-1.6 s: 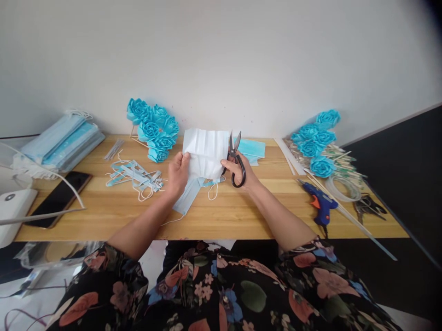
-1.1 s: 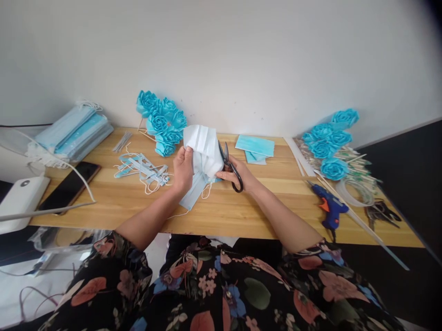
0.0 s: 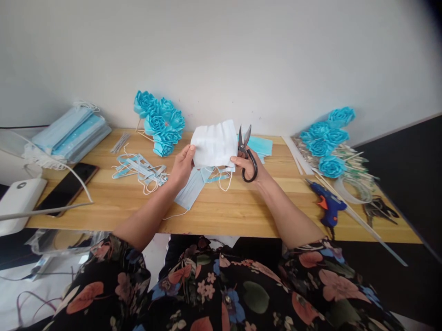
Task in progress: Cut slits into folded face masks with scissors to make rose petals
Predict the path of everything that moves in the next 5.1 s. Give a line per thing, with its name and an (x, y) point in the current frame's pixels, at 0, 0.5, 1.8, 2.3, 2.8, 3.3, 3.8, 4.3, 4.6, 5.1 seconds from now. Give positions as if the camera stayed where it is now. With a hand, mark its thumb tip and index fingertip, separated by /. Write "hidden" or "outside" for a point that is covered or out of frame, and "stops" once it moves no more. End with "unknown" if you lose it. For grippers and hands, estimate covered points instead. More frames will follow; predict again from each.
unfolded white face mask: (215, 144) (214, 145) (212, 141) (212, 140) (210, 142) (210, 144) (219, 150) (216, 160) (215, 162) (211, 161)
black-handled scissors: (244, 152) (244, 150) (234, 155) (236, 153) (233, 157) (236, 155) (248, 146) stops
left hand: (195, 144)/(197, 156) (213, 162)/(206, 161) (219, 164)/(209, 161) (219, 165)/(212, 154) (220, 166)/(213, 167) (218, 169)/(210, 169) (218, 168)/(216, 160) (212, 158)/(210, 159) (205, 153)/(207, 160) (203, 151)/(205, 155)
right hand: (229, 159)/(232, 151) (231, 156)/(231, 152) (220, 164)/(222, 155) (222, 162)/(225, 152) (220, 166)/(221, 155) (222, 164)/(225, 158) (234, 152)/(233, 137) (233, 152)/(233, 138) (233, 153)/(234, 138) (238, 147)/(236, 136)

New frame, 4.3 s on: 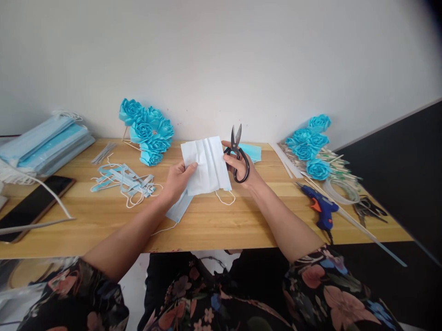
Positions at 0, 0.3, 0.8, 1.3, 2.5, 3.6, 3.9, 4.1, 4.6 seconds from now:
unfolded white face mask: (206, 165) (205, 168) (200, 167) (206, 173) (206, 174) (205, 153) (199, 150) (195, 147) (196, 147)
left hand: (201, 164)/(199, 166) (193, 158)/(196, 167) (191, 156)/(195, 162) (197, 161)/(203, 166) (189, 155)/(187, 161) (195, 159)/(195, 162) (191, 155)/(189, 158) (186, 153)/(185, 158) (186, 153)/(186, 156)

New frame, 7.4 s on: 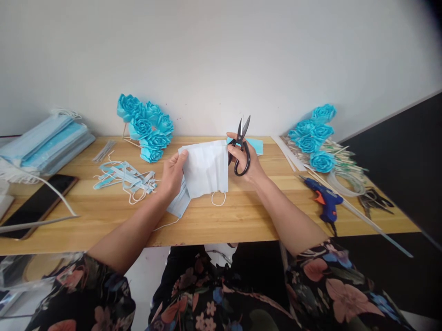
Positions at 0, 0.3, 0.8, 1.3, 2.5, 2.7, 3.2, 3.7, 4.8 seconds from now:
unfolded white face mask: (206, 168) (201, 165) (207, 157) (198, 152) (196, 147) (191, 145) (195, 145) (195, 146) (207, 165)
black-handled scissors: (240, 143) (232, 149) (242, 142) (233, 148) (233, 148) (226, 152) (230, 150) (233, 150) (235, 147)
left hand: (189, 151)/(195, 154) (181, 146)/(188, 148) (200, 160)/(198, 157) (193, 153)/(190, 149) (197, 156)/(192, 150) (194, 154)/(190, 149) (196, 154)/(192, 149) (187, 148)/(188, 149) (196, 156)/(196, 153)
right hand: (227, 146)/(226, 135) (218, 157)/(219, 143) (227, 149)/(227, 134) (223, 150)/(220, 141) (220, 154)/(219, 141) (216, 159)/(214, 145) (216, 158)/(218, 147) (221, 153)/(219, 145) (224, 149)/(220, 142)

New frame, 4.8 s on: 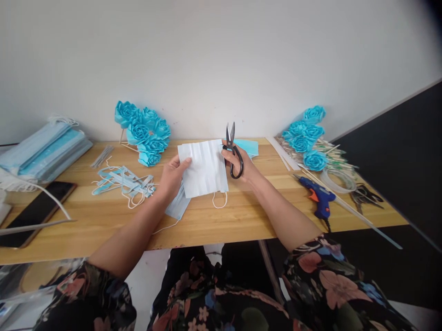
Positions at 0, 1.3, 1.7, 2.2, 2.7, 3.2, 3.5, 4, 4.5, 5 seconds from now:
left hand: (193, 159)/(193, 156) (188, 155)/(188, 163) (188, 155)/(188, 164) (189, 155)/(188, 164) (189, 155)/(188, 165) (189, 154)/(189, 164) (188, 153)/(193, 161) (197, 160)/(195, 162) (193, 156)/(192, 158) (193, 157)/(196, 165)

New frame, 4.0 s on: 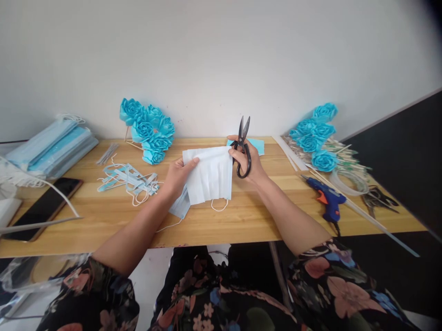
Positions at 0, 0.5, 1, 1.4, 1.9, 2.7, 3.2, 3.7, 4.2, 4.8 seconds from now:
unfolded white face mask: (209, 174) (206, 169) (210, 173) (211, 172) (204, 164) (209, 157) (207, 156) (202, 150) stops
left hand: (202, 158)/(200, 161) (198, 155)/(196, 157) (198, 156)/(201, 164) (196, 154)/(199, 161) (186, 148)/(192, 150) (199, 157)/(195, 155) (197, 154)/(195, 160) (196, 153)/(194, 151) (202, 160)/(195, 156) (197, 156)/(191, 154)
right hand: (229, 151)/(228, 140) (226, 149)/(224, 139) (227, 152)/(226, 140) (229, 150)/(229, 137) (221, 157)/(220, 143) (229, 149)/(231, 134) (228, 150)/(228, 137) (224, 155)/(221, 143) (229, 151)/(228, 137) (227, 154)/(226, 138)

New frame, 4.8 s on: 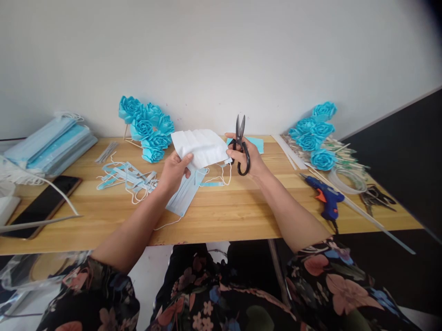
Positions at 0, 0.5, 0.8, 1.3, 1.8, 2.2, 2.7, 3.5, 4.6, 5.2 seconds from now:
unfolded white face mask: (202, 147) (204, 151) (203, 146) (211, 155) (209, 153) (211, 161) (214, 168) (212, 168) (206, 163) (209, 161)
black-handled scissors: (239, 143) (242, 140) (245, 138) (245, 140) (247, 138) (246, 139) (245, 139) (246, 139) (238, 143) (238, 144)
left hand: (197, 154)/(191, 152) (201, 160)/(197, 149) (200, 159)/(194, 147) (207, 170)/(208, 161) (192, 151)/(191, 160) (196, 154)/(198, 162) (199, 154)/(195, 165) (194, 151)/(189, 165) (190, 149)/(192, 152) (200, 158)/(199, 158)
right hand: (227, 152)/(225, 136) (229, 149)/(230, 132) (231, 147)/(233, 130) (234, 144)/(230, 132) (231, 147)/(232, 131) (236, 141)/(231, 128) (232, 146)/(231, 131) (232, 144)/(232, 129) (228, 145)/(223, 136) (226, 151)/(224, 136)

